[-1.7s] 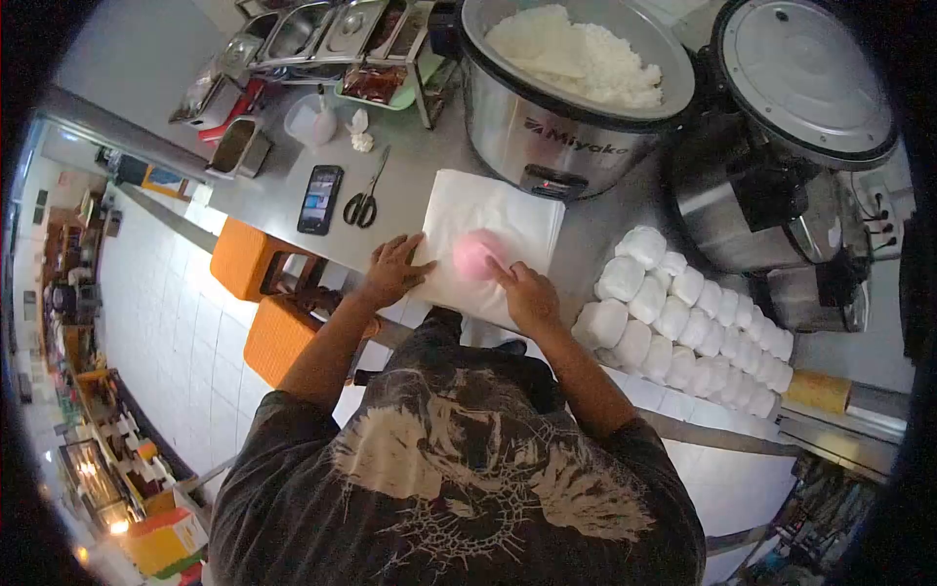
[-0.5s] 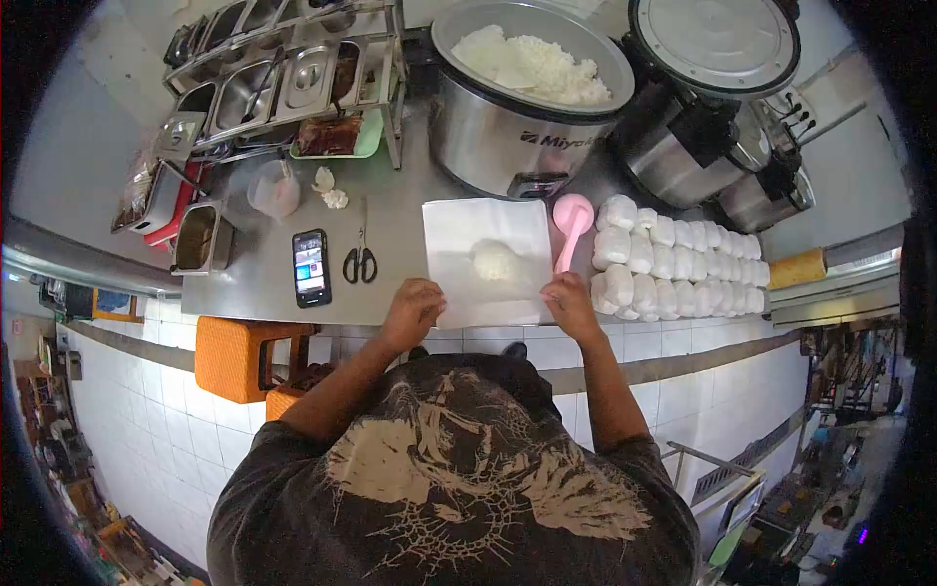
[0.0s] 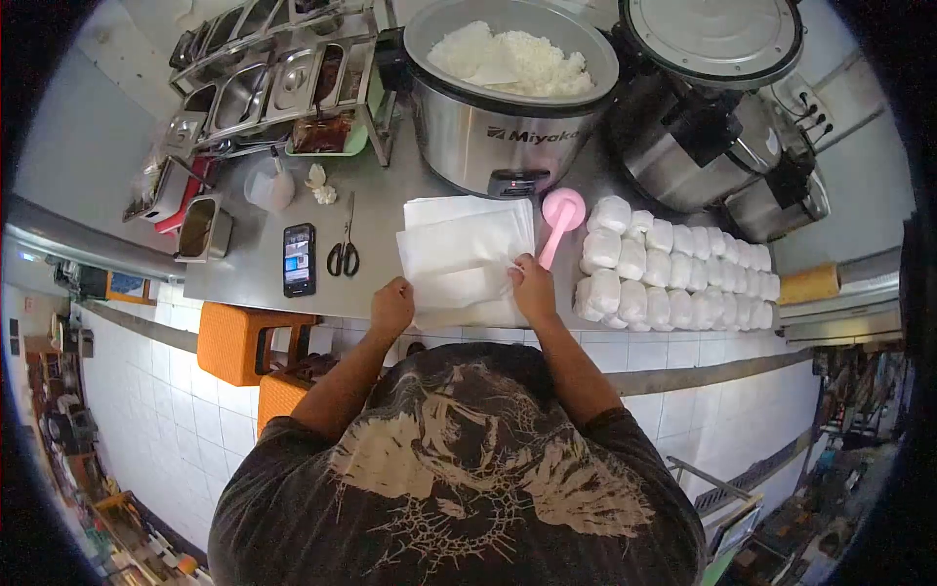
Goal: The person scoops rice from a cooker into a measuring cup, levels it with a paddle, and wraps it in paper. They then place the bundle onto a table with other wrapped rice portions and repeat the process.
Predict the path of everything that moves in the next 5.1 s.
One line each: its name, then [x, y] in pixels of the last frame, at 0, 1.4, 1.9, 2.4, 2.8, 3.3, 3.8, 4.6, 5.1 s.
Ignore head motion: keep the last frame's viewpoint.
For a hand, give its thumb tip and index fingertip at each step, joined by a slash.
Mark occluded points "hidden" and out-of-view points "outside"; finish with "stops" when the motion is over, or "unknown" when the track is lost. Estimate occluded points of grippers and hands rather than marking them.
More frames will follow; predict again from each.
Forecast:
white paper rice wrapper: [463, 267] [473, 296] [474, 282] [481, 280] [480, 284] [478, 278] [521, 293] [640, 208] [617, 211]
left hand: [408, 285]/[405, 289] [466, 316]/[468, 278] [464, 312]/[460, 286] [459, 285]/[457, 278] [450, 309]/[454, 294] [458, 276]/[459, 264] [502, 289]/[502, 278] [634, 201]/[633, 202] [627, 202]/[610, 193]
right hand: [513, 268]/[519, 260] [492, 304]/[477, 275] [496, 320]/[496, 283] [503, 283]/[498, 274] [506, 303]/[504, 284] [499, 277]/[499, 266] [544, 287]/[544, 276] [655, 203]/[636, 208] [629, 206]/[631, 210]

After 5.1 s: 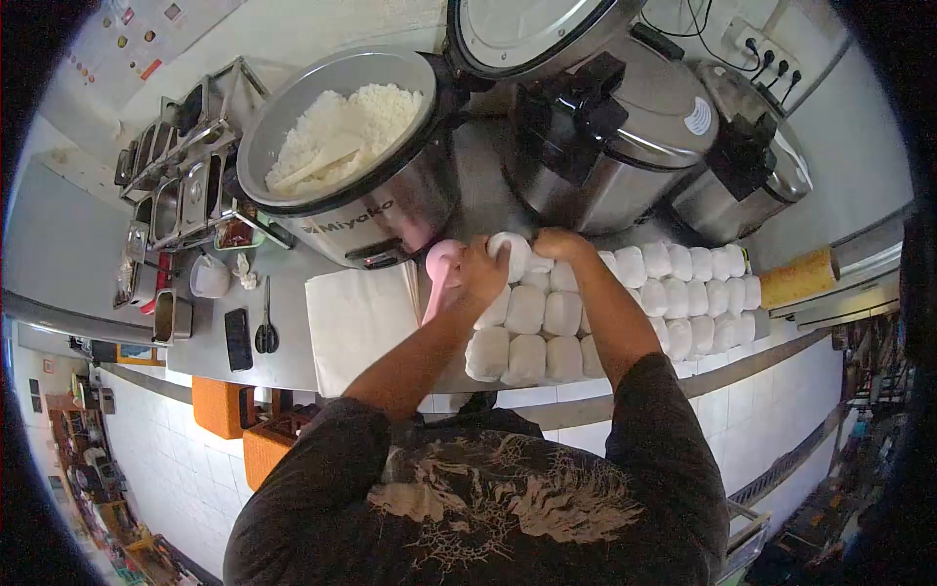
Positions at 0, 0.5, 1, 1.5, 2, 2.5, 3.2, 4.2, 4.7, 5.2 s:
pink measuring scoop: [442, 265] [442, 265] [442, 265] [442, 265] [442, 265] [442, 265] [447, 266] [407, 207] [374, 99] [322, 167]
white rice paddle: [322, 161] [322, 161] [322, 161] [322, 161] [322, 161] [322, 161] [322, 161] [273, 88] [235, 184] [233, 181]
left hand: [507, 245]/[488, 238] [506, 253]/[489, 243] [511, 248]/[491, 236] [517, 266]/[489, 244] [523, 275]/[499, 238] [521, 288]/[501, 234] [278, 147]/[279, 138] [260, 108]/[262, 108] [231, 218]/[241, 211] [232, 211]/[244, 210]
right hand: [526, 244]/[538, 244] [534, 278]/[536, 246] [539, 271]/[530, 240] [525, 279]/[526, 243] [534, 296]/[536, 254] [529, 308]/[534, 252] [401, 315]/[418, 294] [388, 268]/[390, 207] [334, 102]/[355, 98] [278, 167]/[287, 159]

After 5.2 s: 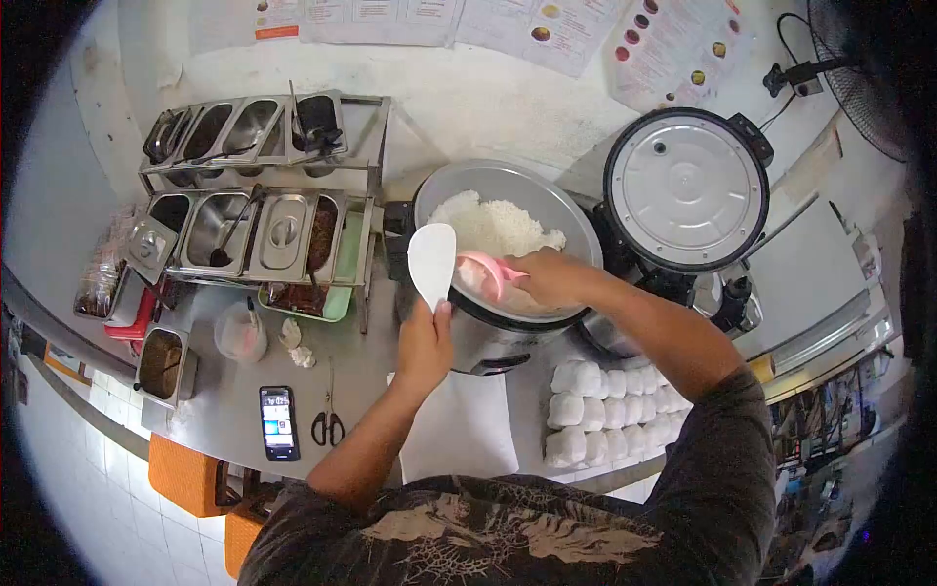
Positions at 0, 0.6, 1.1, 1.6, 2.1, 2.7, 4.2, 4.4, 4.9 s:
pink measuring scoop: [483, 274] [549, 263] [557, 280] [552, 270] [560, 254] [562, 263] [522, 393] [534, 380] [534, 380]
white rice paddle: [432, 264] [507, 229] [552, 270] [553, 262] [558, 244] [553, 226] [486, 272] stops
left hand: [445, 303]/[440, 302] [477, 278]/[476, 244] [527, 298]/[537, 284] [529, 278]/[537, 267] [534, 262]/[547, 247] [527, 250]/[538, 232] [425, 463]/[423, 458] [422, 452]/[422, 450] [431, 465]/[432, 449]
right hand: [510, 277]/[503, 269] [581, 296]/[563, 289] [575, 314]/[567, 317] [577, 302]/[570, 305] [589, 299]/[582, 301] [597, 311]/[588, 314] [514, 432]/[531, 408] [486, 466]/[492, 440] [487, 466]/[490, 455]

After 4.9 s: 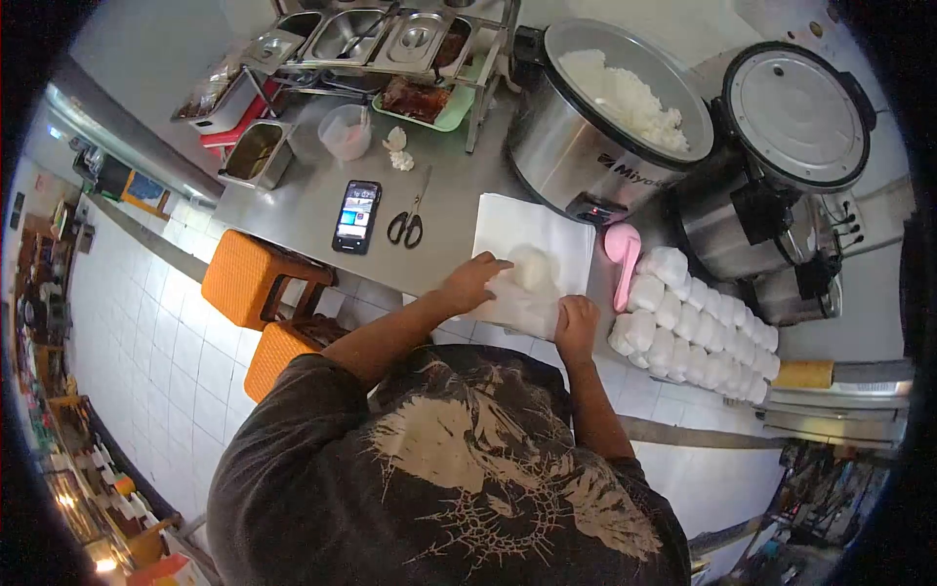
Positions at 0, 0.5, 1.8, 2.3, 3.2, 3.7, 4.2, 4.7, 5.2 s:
left hand: [498, 289]/[505, 270] [488, 310]/[489, 305] [374, 204]/[349, 179] [475, 229]/[479, 203] [505, 286]/[511, 277] [508, 319]/[502, 277] [508, 283]/[510, 265] [502, 304]/[506, 292] [505, 280]/[508, 267]
right hand: [553, 314]/[560, 302] [575, 321]/[575, 315] [533, 311]/[543, 292] [541, 310]/[535, 292] [551, 280]/[538, 268] [531, 317]/[551, 281] [549, 281]/[550, 273] [551, 309]/[550, 292] [547, 283]/[547, 277]

